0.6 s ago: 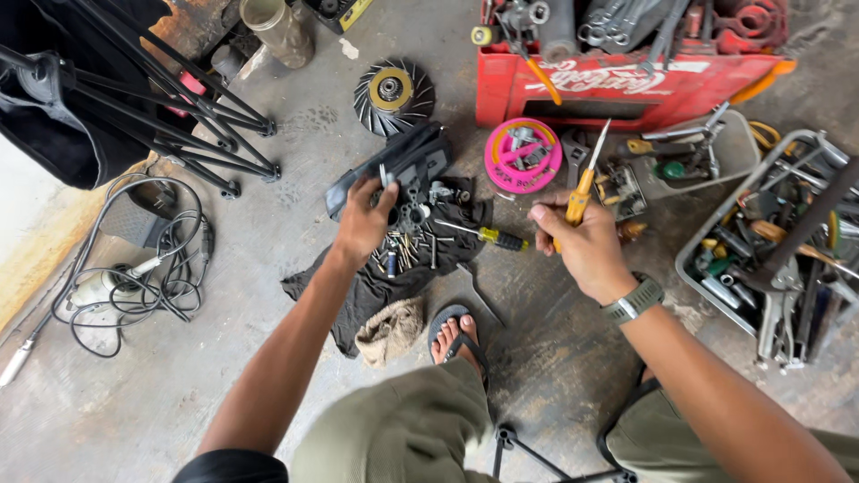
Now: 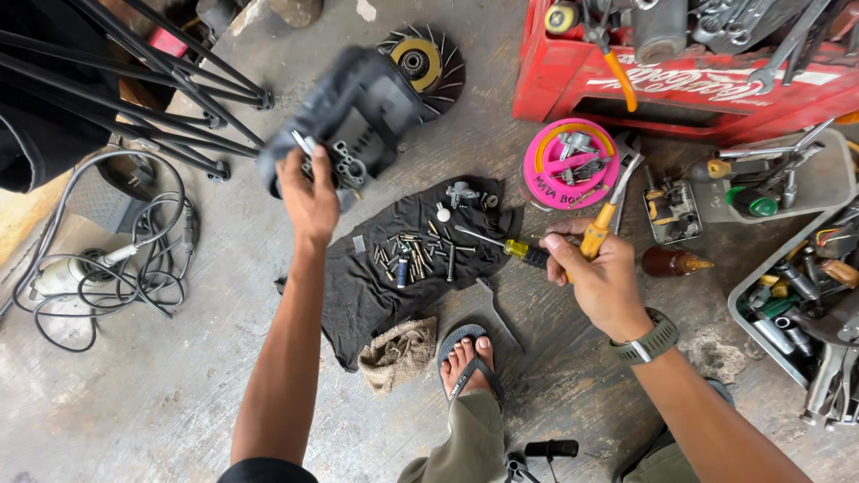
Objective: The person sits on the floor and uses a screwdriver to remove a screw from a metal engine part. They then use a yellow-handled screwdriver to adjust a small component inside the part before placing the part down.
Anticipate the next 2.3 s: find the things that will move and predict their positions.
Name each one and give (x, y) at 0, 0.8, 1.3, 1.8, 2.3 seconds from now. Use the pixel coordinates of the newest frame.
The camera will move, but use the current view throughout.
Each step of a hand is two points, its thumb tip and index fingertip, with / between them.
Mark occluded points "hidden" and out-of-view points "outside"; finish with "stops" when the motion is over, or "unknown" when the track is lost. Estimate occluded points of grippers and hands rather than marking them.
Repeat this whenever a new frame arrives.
yellow-handled screwdriver: (603, 221) (610, 223) (599, 236) (520, 233) (464, 215)
black and grey zip bag: (346, 118) (329, 145) stops
metal engine part: (341, 164) (390, 179) (410, 201) stops
left hand: (319, 151)/(316, 147) (375, 169)/(376, 172) (401, 203)/(402, 218) (403, 204)/(394, 225) (380, 219)/(384, 230)
right hand: (552, 239)/(553, 233) (560, 227)/(560, 223) (547, 244)/(549, 241) (497, 244)/(500, 237) (470, 228)/(472, 216)

